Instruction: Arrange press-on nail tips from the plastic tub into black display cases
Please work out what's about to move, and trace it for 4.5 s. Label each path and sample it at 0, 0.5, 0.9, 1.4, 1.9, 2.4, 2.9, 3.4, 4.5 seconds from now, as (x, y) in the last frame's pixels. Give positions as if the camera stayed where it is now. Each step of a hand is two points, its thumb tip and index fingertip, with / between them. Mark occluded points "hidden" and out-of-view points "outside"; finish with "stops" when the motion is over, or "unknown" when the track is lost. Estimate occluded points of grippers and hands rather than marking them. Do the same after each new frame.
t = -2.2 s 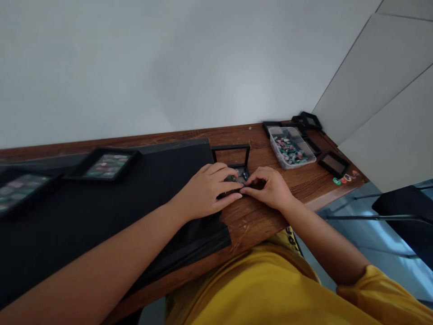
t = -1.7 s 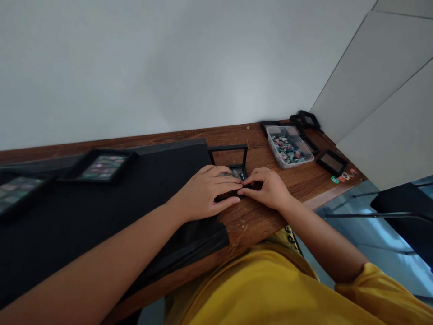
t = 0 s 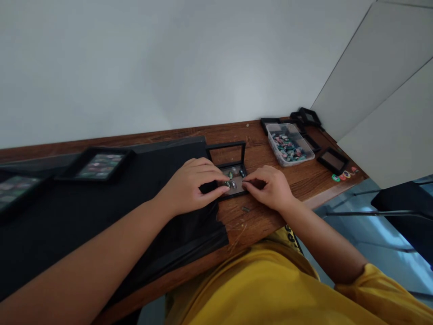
small dark press-on nail tip: (246, 209) (246, 209) (246, 209) (246, 209) (246, 209) (245, 214) (254, 219) (252, 223) (263, 218)
left hand: (228, 184)/(228, 182) (216, 170)/(213, 178) (213, 167)/(210, 175) (213, 164)/(209, 174) stops
right hand: (243, 182)/(243, 184) (241, 182)/(239, 185) (241, 189)/(235, 189) (241, 187)/(234, 188) (256, 188)/(246, 189) (242, 215)/(243, 212) (257, 219)/(254, 224) (254, 237)/(250, 225) (268, 219)/(260, 220)

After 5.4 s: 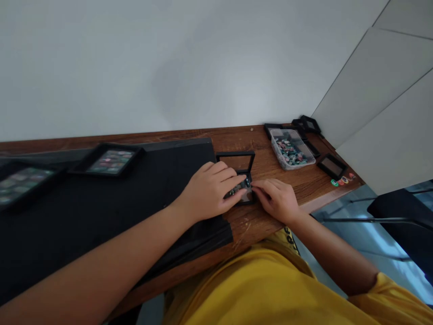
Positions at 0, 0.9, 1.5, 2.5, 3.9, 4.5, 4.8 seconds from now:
left hand: (242, 185)/(245, 179) (242, 187)/(243, 180) (243, 189)/(243, 186) (243, 192)/(245, 191) (230, 186)/(227, 191) (230, 191)/(231, 191) (230, 190)/(231, 190)
right hand: (255, 189)/(248, 186) (255, 191)/(246, 191) (252, 193)/(245, 192) (254, 196)/(245, 196) (249, 195)/(244, 191) (251, 179)/(235, 174) (248, 181)/(234, 176)

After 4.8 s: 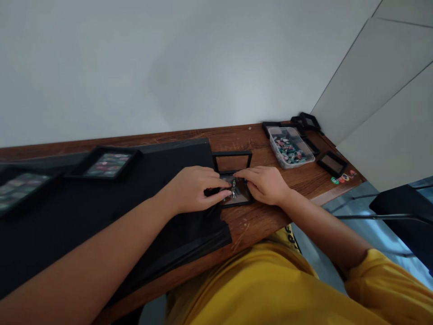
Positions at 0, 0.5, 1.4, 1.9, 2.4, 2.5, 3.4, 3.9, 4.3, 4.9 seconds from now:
left hand: (229, 190)/(230, 190) (229, 188)/(230, 187) (228, 186)/(230, 183) (223, 180)/(225, 180) (223, 182)/(224, 183) (223, 182)/(223, 184) (231, 198)/(234, 197) (231, 197)/(232, 198) (221, 176)/(220, 180) (220, 168)/(219, 166)
right hand: (247, 181)/(232, 176) (247, 183)/(234, 179) (248, 192)/(233, 190) (245, 190)/(236, 191) (244, 192)/(236, 191) (244, 191)/(236, 191) (245, 190)/(238, 189) (247, 187)/(240, 187) (249, 185)/(243, 184) (255, 175)/(254, 160)

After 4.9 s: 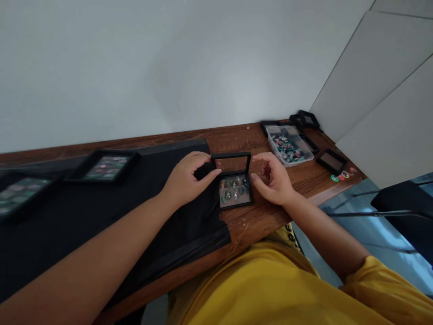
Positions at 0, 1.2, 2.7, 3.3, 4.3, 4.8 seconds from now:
black hinged display case: (233, 181) (240, 186) (240, 188) stops
left hand: (218, 168)/(217, 166) (226, 200)/(227, 162) (225, 183)/(231, 173) (225, 184)/(231, 173) (221, 185)/(228, 173) (225, 207)/(230, 173)
right hand: (253, 175)/(251, 160) (251, 202)/(256, 199) (251, 200)/(260, 199) (252, 202)/(261, 200) (251, 205)/(259, 201) (250, 209)/(257, 205)

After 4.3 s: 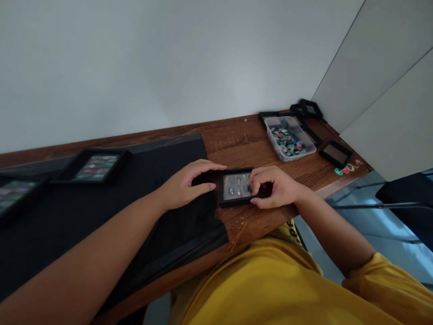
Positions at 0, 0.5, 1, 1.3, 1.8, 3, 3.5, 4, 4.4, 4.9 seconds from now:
left hand: (218, 182)/(226, 170) (223, 205)/(228, 169) (221, 198)/(229, 168) (221, 190)/(230, 169) (221, 193)/(231, 169) (233, 197)/(225, 154) (234, 191)/(223, 152) (228, 192)/(223, 156) (227, 185)/(224, 155) (228, 183)/(227, 161)
right hand: (250, 203)/(258, 199) (249, 207)/(257, 203) (249, 203)/(258, 199) (249, 204)/(258, 200) (251, 204)/(261, 200) (249, 192)/(260, 189) (249, 194)/(260, 192) (248, 197)/(259, 195) stops

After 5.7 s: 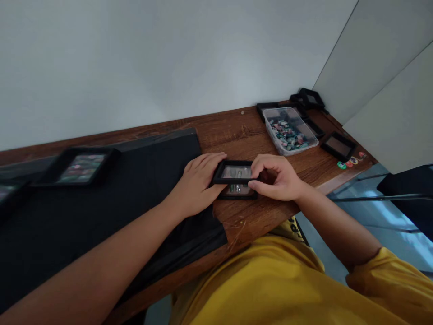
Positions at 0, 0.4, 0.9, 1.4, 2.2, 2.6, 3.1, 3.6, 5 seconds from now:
left hand: (227, 179)/(229, 157) (232, 169)/(232, 155) (229, 171)/(230, 155) (224, 172)/(225, 157) (227, 173)/(224, 154) (228, 175)/(227, 155) (225, 179)/(230, 156) (229, 184)/(229, 157) (223, 198)/(224, 157)
right hand: (247, 184)/(255, 183) (246, 183)/(255, 182) (247, 184)/(256, 183) (247, 185)/(256, 183) (247, 185)/(256, 184) (247, 186)/(255, 185) (247, 188)/(255, 187) (246, 188)/(256, 188) (246, 200)/(253, 200)

